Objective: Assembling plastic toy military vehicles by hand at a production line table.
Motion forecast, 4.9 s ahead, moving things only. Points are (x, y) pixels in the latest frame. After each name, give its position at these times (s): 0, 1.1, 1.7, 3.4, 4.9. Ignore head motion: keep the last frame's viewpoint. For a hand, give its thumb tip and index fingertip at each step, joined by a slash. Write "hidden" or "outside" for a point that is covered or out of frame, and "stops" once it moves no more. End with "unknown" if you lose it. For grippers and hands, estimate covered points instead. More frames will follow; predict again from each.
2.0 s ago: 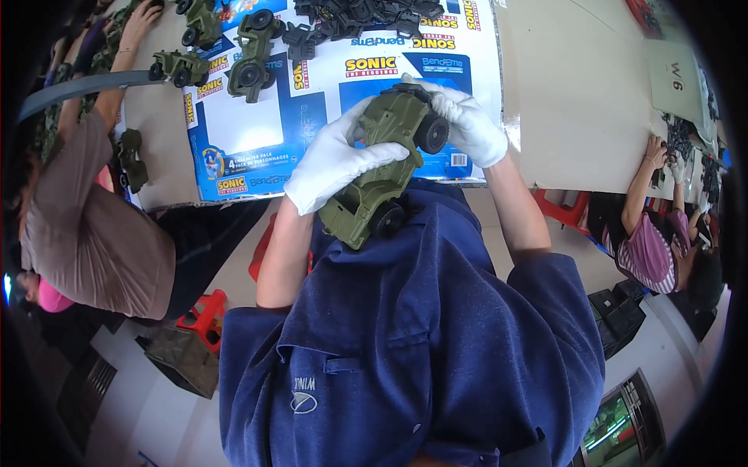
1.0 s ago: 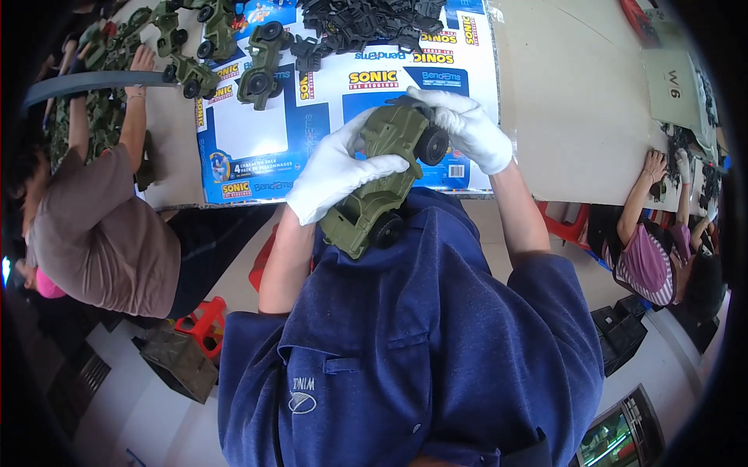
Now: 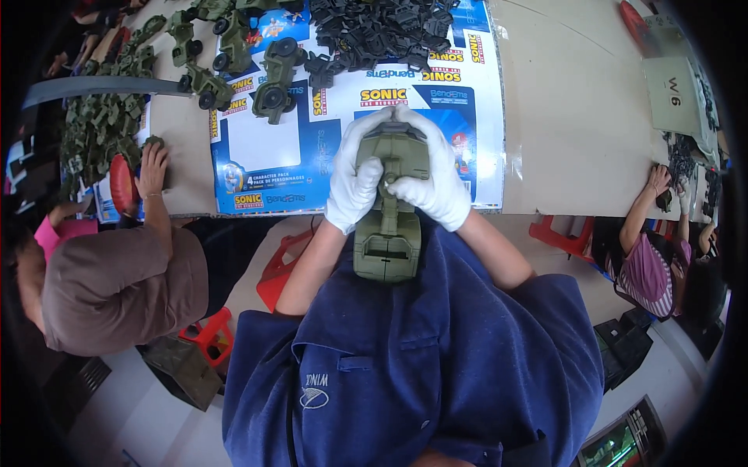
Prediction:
green toy military vehicle: (390, 201) (586, 113) (586, 113) hidden hidden
green toy military vehicle: (278, 79) (279, 103) (294, 132) (373, 198) (367, 218)
black plastic bumper part: hidden (342, 63) (429, 131) (414, 124) (379, 153)
left hand: (390, 167)/(384, 111) (306, 137)/(274, 113) (304, 130)/(259, 111) (392, 183)/(373, 148) (361, 159)/(371, 147)
right hand: (382, 193)/(400, 115) (350, 74)/(347, 56) (450, 131)/(434, 116) (432, 131)/(404, 116) (374, 191)/(385, 139)

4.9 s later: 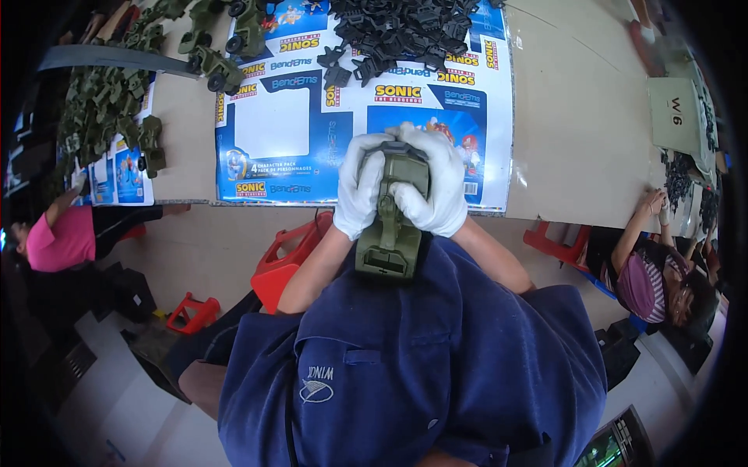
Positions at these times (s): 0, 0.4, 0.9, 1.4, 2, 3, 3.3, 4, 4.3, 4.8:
green toy military vehicle: (394, 210) (429, 169) (588, 84) (588, 84) hidden hidden hidden hidden hidden hidden
green toy military vehicle: (215, 68) (215, 68) (222, 73) (328, 143) (390, 158) (414, 182) (415, 184) (412, 200) (414, 184) (421, 200)
black plastic bumper part: hidden hidden (362, 73) (395, 118) (435, 126) (448, 138) (448, 141) (450, 144) (440, 132) (429, 126)
left hand: (379, 153)/(389, 142) (356, 111)/(353, 111) (240, 73)/(222, 82) (322, 167)/(325, 152) (391, 183)/(402, 132) (441, 192)/(399, 141) (445, 193)/(398, 143) (447, 187)/(421, 166) (449, 179)/(405, 146) (425, 147)/(420, 107)
right hand: (391, 186)/(408, 135) (451, 125)/(462, 111) (374, 93)/(376, 72) (403, 128)/(399, 106) (438, 137)/(434, 112) (466, 148)/(446, 128) (469, 152)/(447, 131) (466, 157)/(446, 138) (437, 186)/(437, 124) (425, 199)/(435, 110)

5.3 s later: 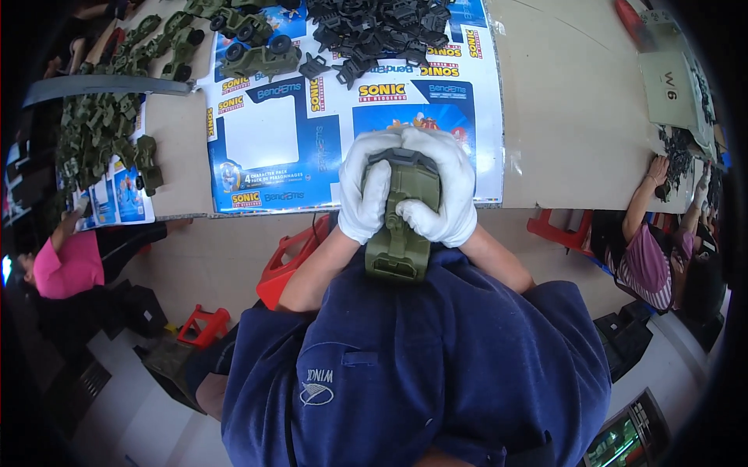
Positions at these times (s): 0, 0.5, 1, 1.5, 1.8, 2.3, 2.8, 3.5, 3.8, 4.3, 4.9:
green toy military vehicle: (401, 214) (496, 126) (576, 56) (576, 56) hidden hidden hidden hidden hidden hidden hidden
green toy military vehicle: (262, 60) (262, 60) (284, 97) (318, 158) (327, 161) (341, 180) (364, 201) (374, 203) (392, 186) (388, 210) (562, 104)
black plastic bumper part: hidden hidden (354, 76) (424, 135) (423, 136) (431, 136) (407, 126) (405, 135) (400, 117) (389, 145) hidden
left hand: (387, 165)/(398, 144) (329, 87)/(319, 67) (312, 113)/(285, 89) (331, 140)/(310, 131) (347, 152)/(320, 129) (360, 174)/(333, 142) (386, 194)/(362, 143) (401, 193)/(375, 152) (400, 174)/(363, 117) (387, 163)/(383, 135) (273, 36)/(249, 12)
right hand: (398, 207)/(411, 140) (515, 109)/(531, 102) (361, 86)/(366, 69) (438, 121)/(436, 108) (431, 136)/(408, 119) (442, 140)/(431, 118) (422, 136)/(405, 115) (420, 166)/(399, 117) (405, 186)/(393, 105) (385, 193)/(400, 127) (486, 99)/(507, 79)

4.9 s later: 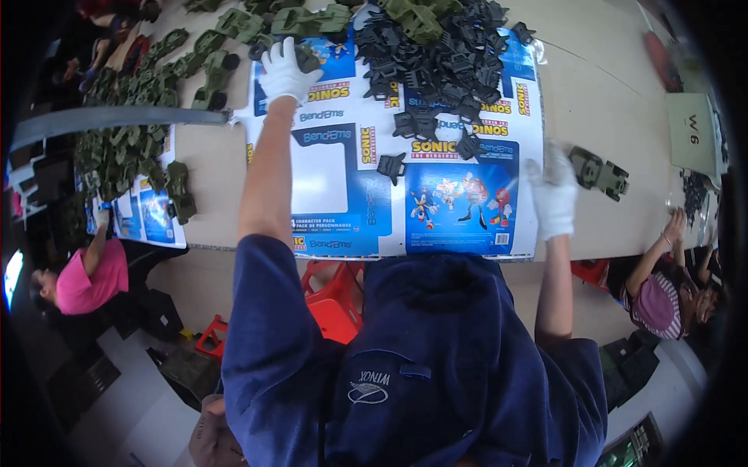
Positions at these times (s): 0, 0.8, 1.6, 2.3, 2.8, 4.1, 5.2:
green toy military vehicle: (289, 54) (399, 214) (428, 235) (452, 265) (458, 263) (482, 237) hidden
black plastic bumper part: hidden (485, 167) (481, 165) (480, 208) (482, 209) hidden hidden
black plastic bumper part: (392, 166) (392, 166) (392, 166) (392, 166) (392, 166) (392, 166) (454, 183)
left hand: (313, 70)/(287, 42) (410, 247)/(388, 229) (430, 250)/(434, 199) (475, 271)/(432, 207) (478, 269)/(437, 203) (456, 179)/(447, 165) (381, 211)/(360, 180)
right hand: (530, 161)/(550, 141) (488, 175)/(492, 160) (483, 179)/(491, 152) (492, 221)/(475, 193) (491, 236)/(481, 194) (510, 187)/(515, 172) (445, 190)/(454, 164)

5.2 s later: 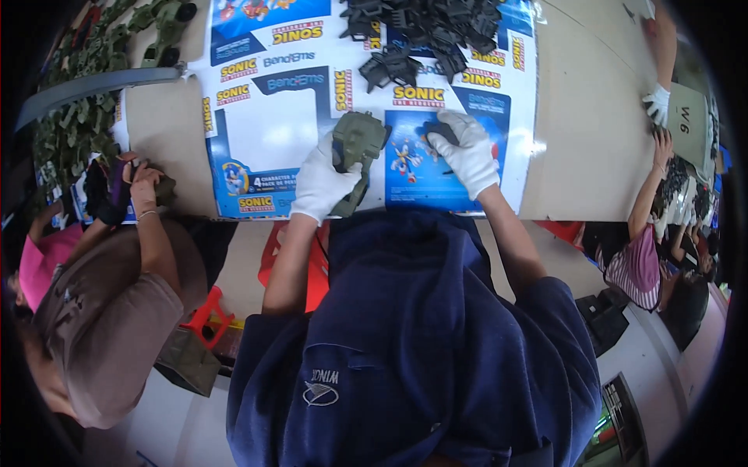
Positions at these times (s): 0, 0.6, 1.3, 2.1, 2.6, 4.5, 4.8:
green toy military vehicle: (354, 158) (395, 192) (426, 220) (438, 234) (450, 195) hidden hidden
green toy military vehicle: hidden (297, 85) (297, 85) (297, 85) (297, 85) (339, 147) (340, 150)
black plastic bumper part: (441, 135) (459, 133) (473, 172) (458, 184) hidden hidden hidden
black plastic bumper part: hidden hidden hidden hidden hidden (464, 138) (480, 137)
left hand: (358, 164)/(334, 129) (416, 187)/(394, 135) (452, 213)/(426, 158) (435, 191)/(425, 137) (446, 133)/(439, 124) (359, 144)/(334, 128) (362, 148)/(312, 121)
right hand: (430, 141)/(440, 115) (464, 145)/(456, 117) (486, 177)/(461, 148) (434, 235)/(456, 149) (471, 148)/(479, 125) (483, 146)/(472, 126) (483, 150)/(481, 117)

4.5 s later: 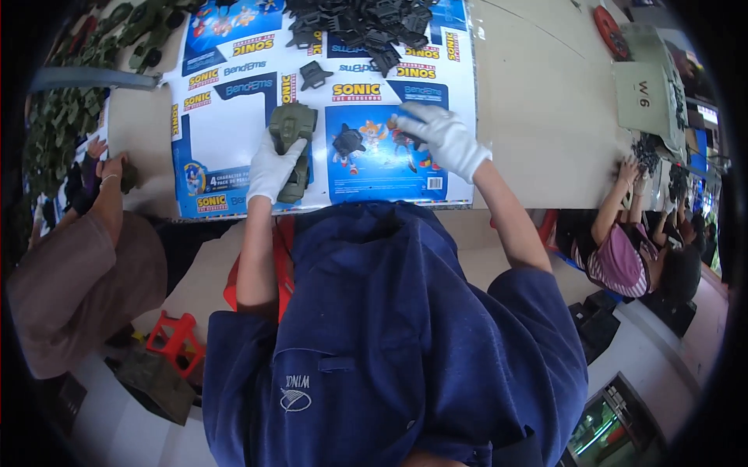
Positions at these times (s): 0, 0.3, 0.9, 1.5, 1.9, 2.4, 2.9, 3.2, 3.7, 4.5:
green toy military vehicle: (291, 146) (291, 148) (309, 138) (344, 190) (348, 193) (348, 191) (375, 196) (384, 217) (461, 133) (534, 6)
black plastic bumper part: (407, 126) (425, 127) (429, 125) (377, 131) (376, 131) (374, 132) (375, 123) (386, 144) hidden hidden
black plastic bumper part: (347, 141) (347, 141) (347, 141) (347, 141) (347, 141) (347, 141) (347, 141) (347, 141) (347, 141) (367, 134)
left hand: (306, 139)/(286, 128) (308, 141)/(266, 121) (332, 126)/(283, 102) (381, 189)/(347, 140) (389, 187)/(356, 141) (388, 183)/(354, 137) (382, 174)/(366, 106) (380, 165)/(380, 132) (347, 85)/(336, 82) (275, 79)/(265, 77)
right hand: (427, 134)/(413, 113) (430, 140)/(424, 108) (431, 144)/(432, 108) (394, 135)/(371, 115) (391, 140)/(371, 114) (385, 162)/(368, 118) (393, 192)/(383, 105) (382, 185)/(400, 126) (465, 103)/(490, 91) (366, 146)/(369, 117)

